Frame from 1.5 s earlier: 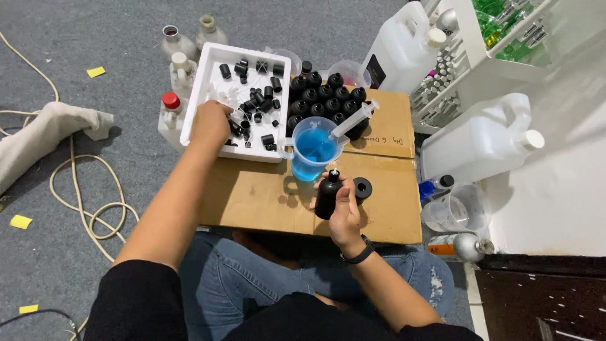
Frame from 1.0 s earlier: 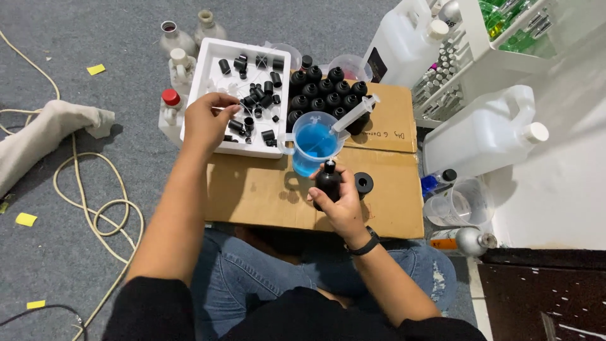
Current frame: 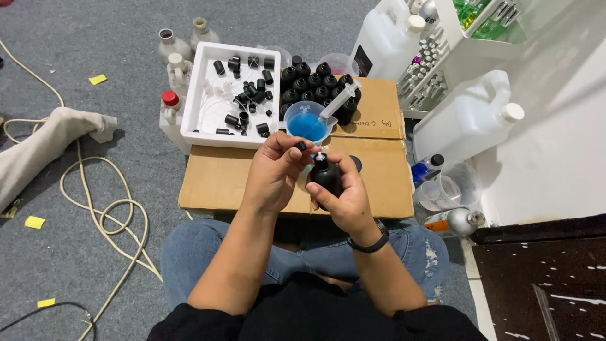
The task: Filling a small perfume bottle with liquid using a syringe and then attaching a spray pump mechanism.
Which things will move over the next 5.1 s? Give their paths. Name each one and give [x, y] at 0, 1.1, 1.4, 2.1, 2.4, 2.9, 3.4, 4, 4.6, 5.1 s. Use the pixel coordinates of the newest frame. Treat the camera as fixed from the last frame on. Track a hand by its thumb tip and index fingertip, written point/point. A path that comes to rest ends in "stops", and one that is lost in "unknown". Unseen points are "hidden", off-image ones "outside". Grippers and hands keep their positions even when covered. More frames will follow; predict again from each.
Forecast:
black perfume bottle: [325, 179] [323, 187] [322, 186] [318, 193] [320, 196] [321, 196] [320, 199] [318, 202] [312, 196] [313, 192]
small black spray nozzle: [301, 146] [310, 152] [312, 154] [306, 158] [303, 155] [300, 155] [301, 159] [301, 163] [302, 162] [307, 160]
left hand: [299, 148]/[297, 143] [301, 149]/[305, 149] [307, 153]/[310, 143] [302, 157]/[308, 148] [296, 148]/[299, 155] [293, 148]/[299, 156] [294, 150]/[299, 158] [300, 162]/[290, 163] [301, 155]/[295, 162] [305, 158]/[298, 161]
right hand: [313, 187]/[321, 163] [310, 187]/[310, 166] [311, 186]/[312, 166] [310, 188]/[305, 171] [325, 175]/[298, 174] [329, 170]/[303, 192] [326, 174]/[303, 193] [320, 179]/[296, 188] [322, 178]/[315, 161] [301, 201]/[310, 151]

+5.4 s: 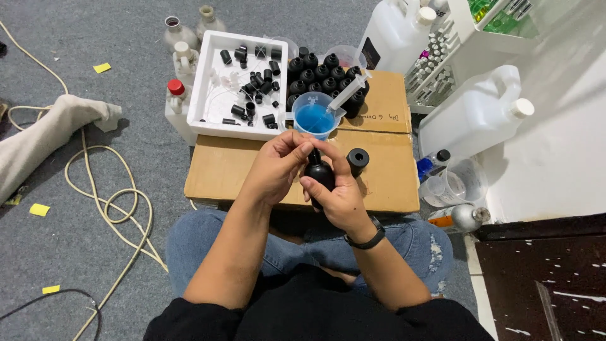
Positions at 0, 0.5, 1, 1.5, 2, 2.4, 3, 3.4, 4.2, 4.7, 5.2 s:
black perfume bottle: [320, 179] [321, 178] [321, 177] [318, 173] [317, 170] [317, 170] [319, 177] [323, 183] [327, 186] [326, 184] [322, 167]
left hand: [315, 145]/[309, 151] [316, 145]/[311, 153] [313, 145]/[308, 154] [314, 145]/[307, 149] [314, 144]/[308, 144] [315, 143]/[311, 141] [308, 137]/[312, 123] [312, 145]/[311, 132] [318, 155]/[314, 153] [319, 150]/[312, 155] [318, 139]/[317, 136]
right hand: [306, 179]/[314, 141] [308, 176]/[313, 134] [310, 172]/[312, 138] [305, 167]/[308, 135] [306, 163]/[310, 134] [307, 162]/[310, 135] [315, 170]/[312, 133] [319, 176]/[317, 130] [320, 178]/[326, 123] [323, 172]/[323, 122] [317, 168]/[326, 137]

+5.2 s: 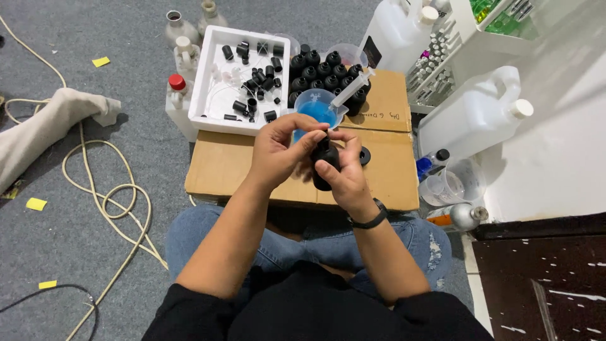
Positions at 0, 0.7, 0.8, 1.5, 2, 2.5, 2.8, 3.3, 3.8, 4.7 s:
black perfume bottle: [325, 163] [319, 143] [311, 145] [305, 149] [306, 148] [310, 149] stops
small black spray nozzle: [322, 135] [328, 122] [331, 124] [350, 138] stops
left hand: [323, 134]/[322, 131] [312, 149]/[320, 128] [311, 153]/[315, 129] [320, 160]/[317, 132] [324, 160]/[318, 135] [330, 160]/[319, 135] stops
right hand: [321, 164]/[329, 133] [323, 152]/[326, 127] [323, 158]/[327, 118] [345, 136]/[348, 128] [359, 134]/[350, 127] [360, 134]/[349, 128] [358, 135]/[348, 129] [359, 133]/[350, 129] [358, 133]/[352, 129] [354, 136]/[355, 133]

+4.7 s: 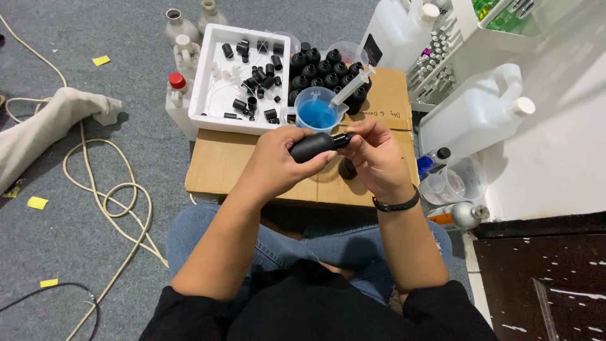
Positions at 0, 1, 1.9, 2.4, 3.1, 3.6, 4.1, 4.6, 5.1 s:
black perfume bottle: [312, 147] [308, 157] [309, 164] [303, 158] [299, 146] [299, 144] [298, 148] [296, 143] [310, 145]
small black spray nozzle: [349, 137] [347, 150] [349, 162] [337, 153] [328, 139] [326, 136] [325, 146] [323, 130] [323, 108]
left hand: [333, 158]/[319, 140] [325, 168]/[318, 147] [328, 181]/[324, 150] [320, 168]/[314, 149] [316, 149]/[309, 147] [315, 144]/[308, 146] [313, 153]/[306, 151] [310, 141]/[308, 140] [296, 130]/[319, 138]
right hand: [354, 135]/[355, 132] [347, 157]/[351, 143] [350, 164]/[353, 158] [339, 151]/[341, 150] [329, 137]/[332, 135] [326, 134]/[331, 133] [325, 149]/[328, 141] [324, 128]/[323, 122] [323, 137]/[314, 111]

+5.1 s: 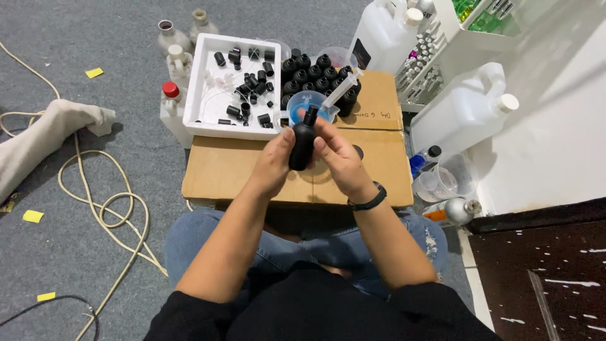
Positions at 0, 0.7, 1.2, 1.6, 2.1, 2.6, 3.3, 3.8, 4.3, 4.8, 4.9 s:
black perfume bottle: [302, 146] [313, 153] [325, 152] [318, 149] [301, 153] [290, 153] [289, 148] [289, 148] [286, 145] [292, 149] [290, 150]
small black spray nozzle: [313, 110] [318, 116] [331, 114] [317, 118] [301, 117] [291, 120] [294, 124] [294, 125] [290, 122] [296, 121] [295, 124]
left hand: [288, 132]/[311, 140] [294, 140]/[319, 144] [310, 140]/[292, 123] [330, 156]/[306, 113] [300, 150]/[297, 132] [302, 151]/[284, 104] [310, 149]/[298, 119] [307, 146]/[297, 121] [304, 144]/[292, 118] [308, 152]/[292, 113] [307, 152]/[292, 112]
right hand: [314, 137]/[304, 113] [328, 131]/[325, 100] [333, 145]/[331, 126] [333, 153]/[331, 123] [402, 133]/[384, 102] [424, 118]/[396, 96] [440, 109]/[398, 81] [436, 113]/[389, 87] [436, 119]/[389, 90] [446, 122]/[401, 86] [448, 121]/[403, 86]

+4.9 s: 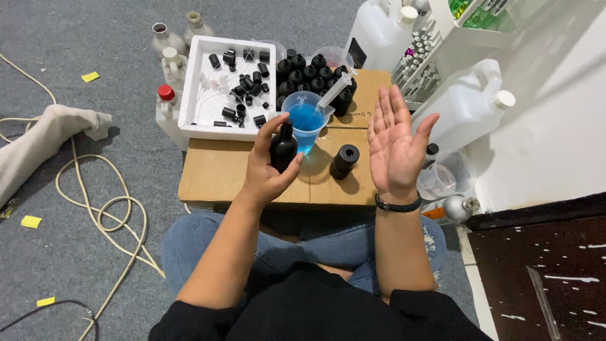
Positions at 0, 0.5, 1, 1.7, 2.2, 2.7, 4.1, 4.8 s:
black perfume bottle: [283, 152] [284, 152] [285, 153] [290, 155] [307, 165] [312, 165] [314, 160] [311, 156]
small black spray nozzle: [287, 125] [288, 125] [289, 128] [294, 129] [314, 134] [316, 133] [305, 130] [302, 121]
left hand: [300, 153]/[284, 113] [299, 153]/[289, 121] [297, 154]/[288, 123] [302, 156]/[291, 118] [300, 157]/[292, 124] [305, 161]/[289, 133] [326, 145]/[321, 117] [311, 135]/[324, 136]
right hand: [440, 120]/[396, 84] [437, 118]/[395, 84] [428, 115]/[386, 86] [372, 117]/[369, 113] [317, 133]/[297, 122] [327, 138]/[300, 132] [334, 146]/[321, 127] [325, 158]/[323, 145]

